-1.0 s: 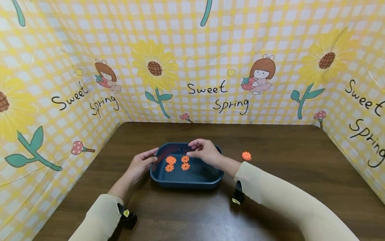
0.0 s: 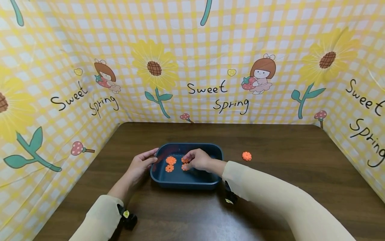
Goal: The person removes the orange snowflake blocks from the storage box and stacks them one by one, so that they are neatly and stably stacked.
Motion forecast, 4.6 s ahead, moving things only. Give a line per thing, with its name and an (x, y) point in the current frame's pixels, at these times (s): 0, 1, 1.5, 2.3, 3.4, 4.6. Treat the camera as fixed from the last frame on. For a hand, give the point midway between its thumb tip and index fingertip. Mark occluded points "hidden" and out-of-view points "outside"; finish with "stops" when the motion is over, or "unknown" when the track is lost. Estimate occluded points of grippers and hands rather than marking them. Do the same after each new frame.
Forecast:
orange snowflake block: (185, 167) (186, 168) (186, 168) (187, 169) (187, 166) (204, 146)
right hand: (177, 164) (178, 168) (178, 168) (180, 168) (179, 166) (196, 147)

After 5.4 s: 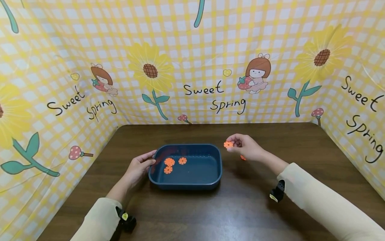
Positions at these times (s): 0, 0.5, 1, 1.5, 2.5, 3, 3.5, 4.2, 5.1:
orange snowflake block: (229, 145) (242, 147) (245, 150) (244, 152) stops
right hand: (221, 145) (234, 148) (237, 150) (236, 152) (236, 154) (236, 154) (236, 155) (236, 155) (239, 150)

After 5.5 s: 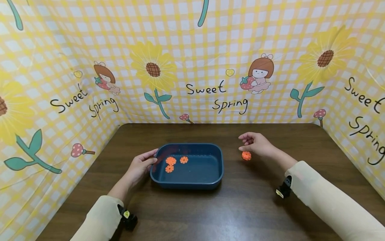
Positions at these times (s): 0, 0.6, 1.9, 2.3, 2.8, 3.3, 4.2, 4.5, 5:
right hand: (232, 143) (207, 142) (175, 160) (176, 160) (177, 163) (178, 165) (177, 166) (178, 164) (176, 161)

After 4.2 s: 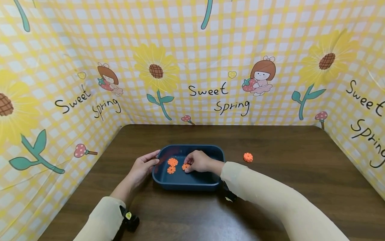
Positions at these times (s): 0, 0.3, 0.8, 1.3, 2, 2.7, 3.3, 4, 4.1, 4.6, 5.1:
orange snowflake block: (186, 167) (187, 164) (185, 162) (190, 155) (210, 142) (234, 141) (247, 148) (249, 153) stops
right hand: (179, 167) (180, 165) (178, 162) (183, 155) (202, 143) (225, 142) (238, 148) (241, 153) stops

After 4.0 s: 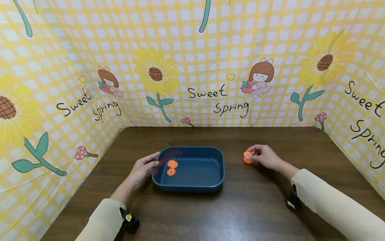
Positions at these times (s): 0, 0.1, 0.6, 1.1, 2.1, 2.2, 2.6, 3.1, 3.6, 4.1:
right hand: (240, 154) (240, 154) (240, 155) (240, 156) (239, 157) (240, 157) (240, 155) (234, 145) (214, 142) (189, 147)

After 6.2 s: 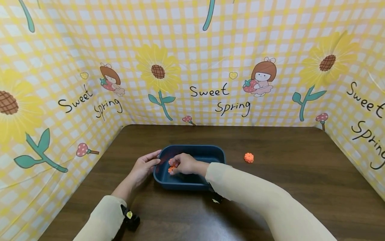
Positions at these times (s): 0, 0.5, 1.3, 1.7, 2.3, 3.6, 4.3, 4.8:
orange snowflake block: (171, 170) (172, 170) (173, 172) (172, 171) (173, 167) (192, 154) (212, 145) (232, 142)
right hand: (164, 168) (164, 169) (166, 171) (166, 170) (166, 168) (185, 154) (204, 146) (224, 143)

